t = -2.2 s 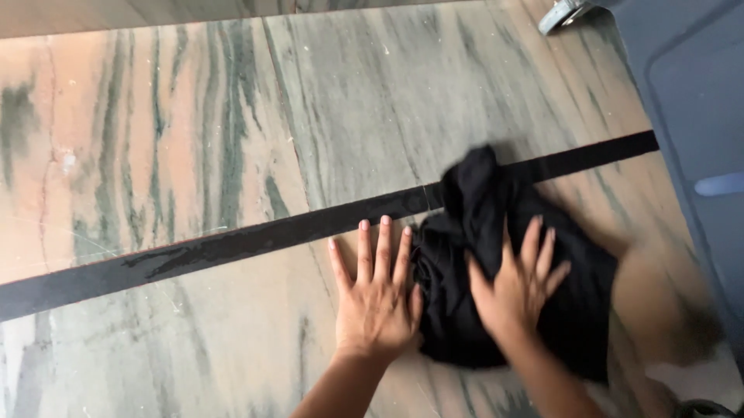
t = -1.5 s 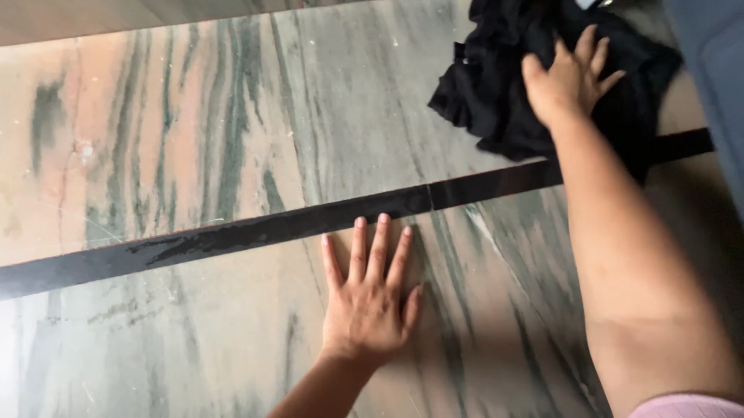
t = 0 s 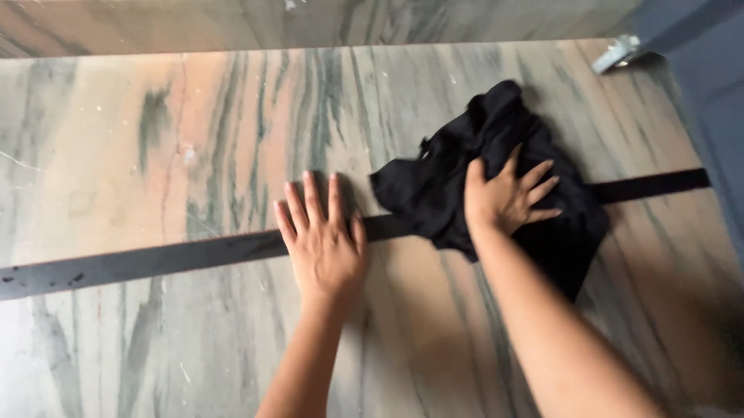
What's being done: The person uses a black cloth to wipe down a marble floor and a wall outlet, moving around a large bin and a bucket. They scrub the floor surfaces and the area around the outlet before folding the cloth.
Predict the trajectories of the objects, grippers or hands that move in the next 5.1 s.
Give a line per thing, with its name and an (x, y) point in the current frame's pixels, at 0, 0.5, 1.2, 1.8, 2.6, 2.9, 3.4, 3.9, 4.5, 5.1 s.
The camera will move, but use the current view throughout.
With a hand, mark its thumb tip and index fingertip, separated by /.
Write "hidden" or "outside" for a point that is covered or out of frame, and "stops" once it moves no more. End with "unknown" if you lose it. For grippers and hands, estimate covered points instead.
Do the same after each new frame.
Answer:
black cloth: (494, 186) (520, 95) (442, 228) (429, 238) (55, 214) outside outside (346, 186) (381, 112) outside
left hand: (354, 212)/(328, 173) (355, 209)/(328, 166) (338, 221)/(318, 173) outside (12, 321)/outside outside outside outside outside outside
right hand: (472, 161)/(517, 140) (504, 76)/(539, 61) (400, 244)/(423, 211) (396, 241)/(422, 221) (13, 253)/(7, 193) outside outside (350, 206)/(318, 157) (355, 115)/(368, 81) outside

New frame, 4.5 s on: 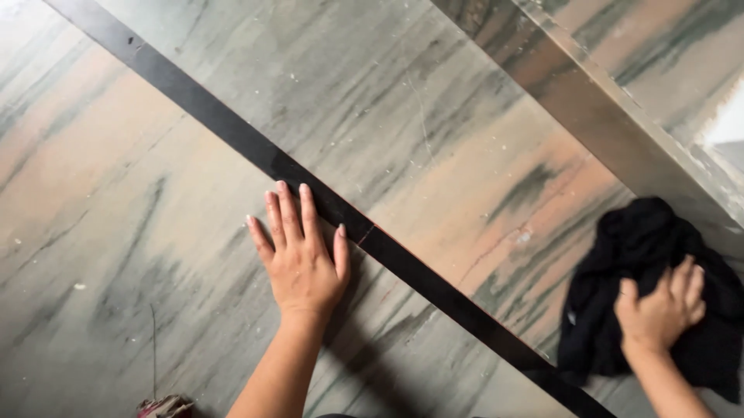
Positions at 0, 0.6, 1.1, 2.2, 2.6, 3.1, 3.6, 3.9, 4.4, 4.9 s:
black cloth: (649, 302) (423, 75) (332, 12) (449, 237) (244, 110) outside outside outside (405, 125) outside
left hand: (341, 228)/(301, 186) (339, 227)/(297, 185) (338, 226)/(296, 184) (320, 228)/(283, 187) (169, 151)/(102, 128) (24, 60)/outside (36, 64)/outside (31, 71)/outside (33, 68)/outside (46, 74)/outside
right hand: (624, 279)/(663, 268) (381, 60)/(400, 4) outside (413, 277)/(429, 218) (215, 166)/(197, 90) outside unknown

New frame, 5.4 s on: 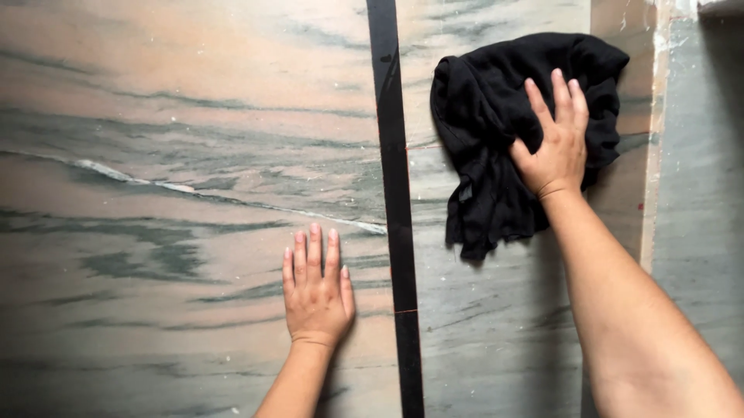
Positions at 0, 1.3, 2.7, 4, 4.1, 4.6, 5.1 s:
black cloth: (523, 134) outside outside outside outside outside outside
left hand: (344, 271)/(331, 231) (339, 126)/(316, 77) (340, 124)/(316, 75) (337, 126)/(314, 77) (336, 126)/(313, 76) (336, 129)/(314, 79) outside
right hand: (514, 143)/(527, 83) outside outside outside outside outside outside

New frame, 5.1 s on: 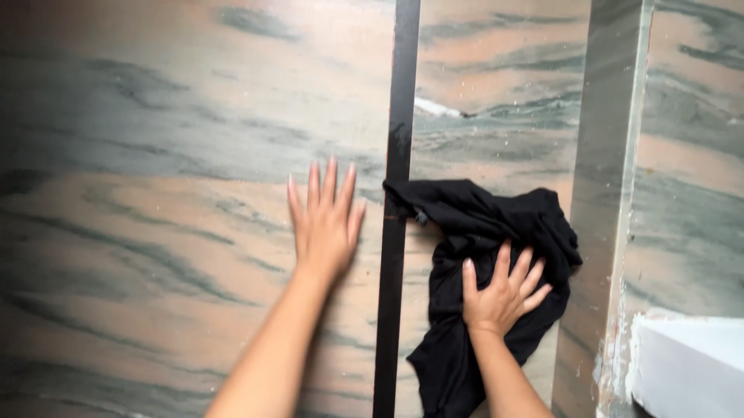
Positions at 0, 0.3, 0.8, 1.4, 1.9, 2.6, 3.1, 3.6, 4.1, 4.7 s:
black cloth: (494, 279) (492, 273) (500, 259) outside (413, 82) outside outside (453, 219) (527, 123) (533, 19)
left hand: (361, 209)/(349, 170) (366, 139)/(357, 96) (368, 138)/(357, 92) (366, 138)/(354, 91) (358, 138)/(340, 92) (354, 136)/(338, 92) (354, 140)/(339, 98) stops
right hand: (465, 262)/(507, 240) (464, 265)/(506, 246) (475, 263)/(515, 246) outside (388, 159)/(398, 110) outside outside (414, 249)/(432, 210) (479, 142)/(512, 103) (484, 37)/outside

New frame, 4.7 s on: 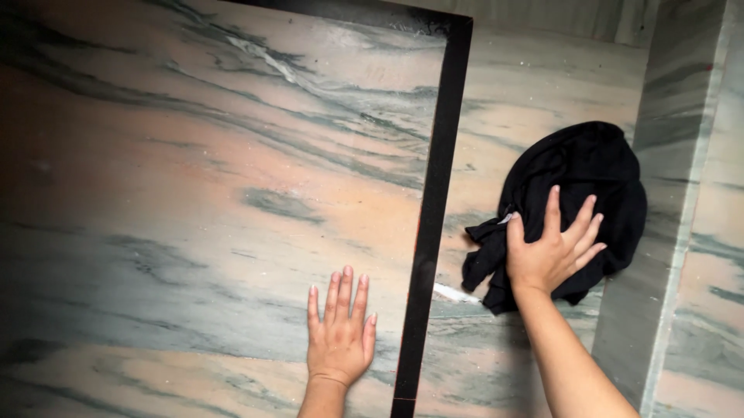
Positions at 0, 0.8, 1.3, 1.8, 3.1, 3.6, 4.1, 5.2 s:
black cloth: (564, 215) (562, 213) (586, 129) outside (579, 69) outside (189, 4) (412, 7)
left hand: (372, 316)/(362, 275) (353, 185)/(335, 143) (353, 183)/(335, 140) (352, 177)/(332, 134) (286, 168)/(252, 131) (290, 168)/(253, 125) (289, 174)/(253, 132) (285, 168)/(250, 132)
right hand: (511, 216)/(552, 185) (512, 219)/(553, 187) (535, 126)/(580, 101) outside (587, 95)/(582, 92) outside (103, 0)/outside (411, 19)/outside

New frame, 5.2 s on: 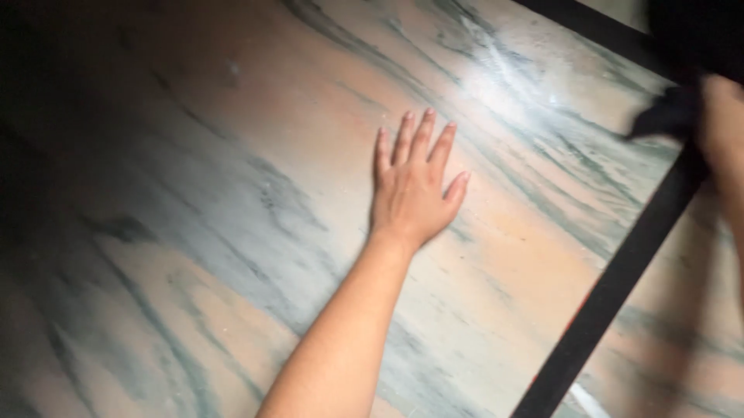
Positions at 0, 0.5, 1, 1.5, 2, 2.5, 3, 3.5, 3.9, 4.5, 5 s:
black cloth: (695, 64) (494, 153) (303, 237) (120, 318) (450, 94) (709, 223) (472, 285) (646, 118) (267, 54) (162, 300) (678, 237)
left hand: (463, 175)/(449, 123) (289, 270)/(271, 236) (272, 296)/(247, 260) (245, 343)/(196, 310) (277, 314)/(253, 280) (469, 309)/(475, 275) (568, 340)/(537, 259) (645, 171)/(699, 118) (307, 66)/(276, 16) (231, 281)/(191, 267) (658, 301)/(708, 260)

